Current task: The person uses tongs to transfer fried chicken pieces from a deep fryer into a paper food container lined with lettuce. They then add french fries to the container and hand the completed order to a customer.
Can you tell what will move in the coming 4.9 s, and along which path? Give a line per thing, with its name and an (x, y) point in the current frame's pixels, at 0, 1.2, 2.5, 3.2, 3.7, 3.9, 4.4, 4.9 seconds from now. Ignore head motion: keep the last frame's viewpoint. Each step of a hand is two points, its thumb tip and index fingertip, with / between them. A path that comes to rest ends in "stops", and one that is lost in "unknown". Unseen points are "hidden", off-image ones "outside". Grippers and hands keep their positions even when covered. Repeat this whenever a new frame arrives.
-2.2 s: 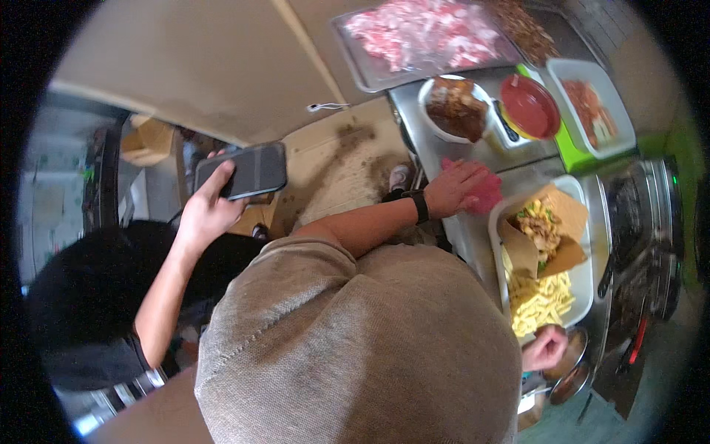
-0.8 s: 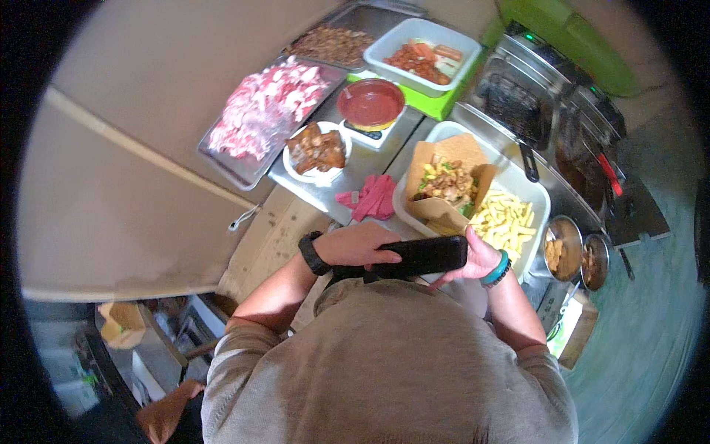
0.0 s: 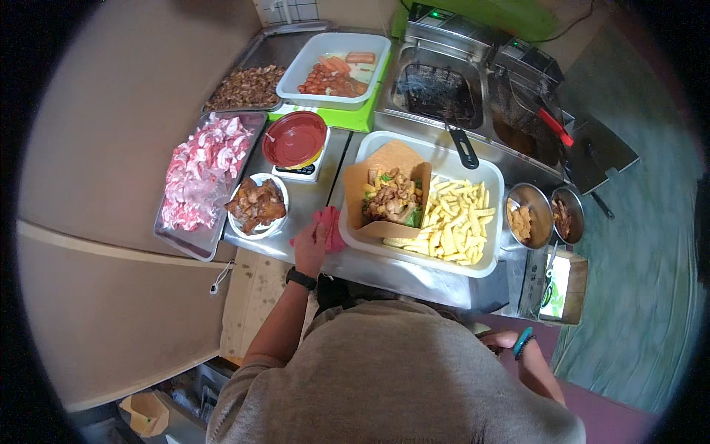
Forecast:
black smartphone: (486, 337) (442, 335) hidden hidden hidden hidden hidden hidden
pink cloth: (323, 230) (314, 232) (304, 235) stops
left hand: (324, 228)/(323, 228) (322, 226)/(321, 223) (328, 227)/(325, 213) (341, 233)/(336, 209) stops
right hand: (477, 343)/(471, 338) (454, 343)/(445, 328) (474, 282)/(490, 267) (479, 283)/(491, 270) stops

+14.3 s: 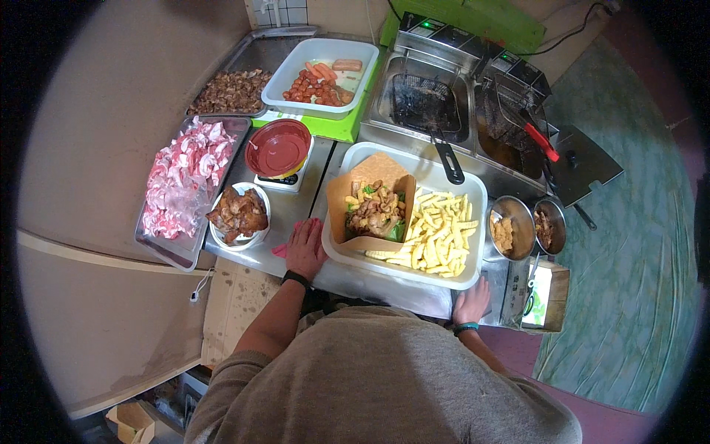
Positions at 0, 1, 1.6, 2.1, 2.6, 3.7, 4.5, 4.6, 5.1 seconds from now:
wire fryer basket with black handle: (425, 102) (425, 102) (425, 102) (425, 102) (425, 102) (425, 102) (436, 66) (438, 63) (434, 74)

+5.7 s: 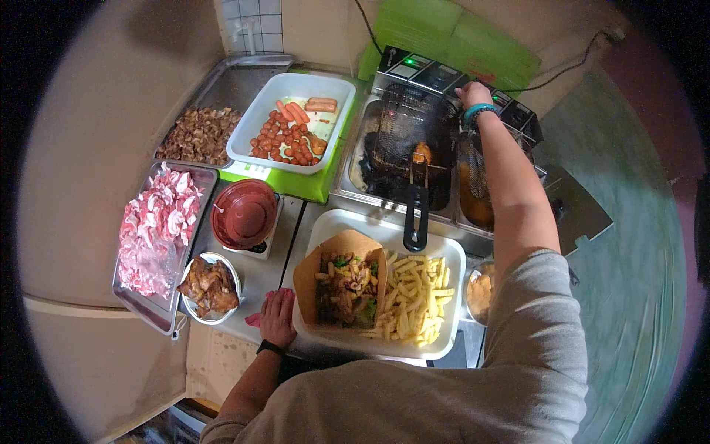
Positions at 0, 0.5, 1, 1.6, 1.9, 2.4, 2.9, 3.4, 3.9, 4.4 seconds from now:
metal tongs with red handle: (514, 191) (514, 191) (514, 191) (544, 157) (491, 145) (452, 134) (464, 129) (395, 267) (457, 146) (436, 122)
fried chicken drumstick: (422, 154) (422, 154) (422, 154) (422, 154) (422, 154) (412, 154) (416, 121) (346, 239) (349, 255) (349, 255)
right hand: (454, 89)/(464, 95) (434, 77)/(447, 75) (503, 166)/(522, 163) (561, 191)/(563, 177) (543, 151)/(532, 132) (498, 113)/(491, 104) (530, 136)/(529, 122) (525, 269)/(499, 232) (543, 180)/(529, 146) (473, 140)/(475, 126)

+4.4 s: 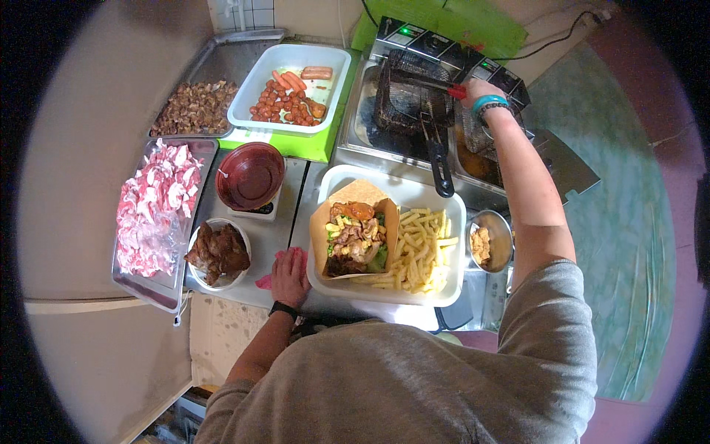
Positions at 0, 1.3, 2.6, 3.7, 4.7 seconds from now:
metal tongs with red handle: (430, 83) (479, 198) (507, 146) hidden hidden
fried chicken drumstick: (353, 211) (353, 211) (353, 211) (436, 321) outside
brown paper food box: (355, 234) (355, 234) (364, 228) (405, 357) outside
left hand: (304, 274)/(298, 253) (306, 271)/(300, 249) (332, 237)/(328, 235) (349, 339)/(358, 329) outside
right hand: (464, 100)/(465, 88) (544, 248)/(542, 217) (383, 255)/(388, 245) (385, 390)/(396, 366) outside

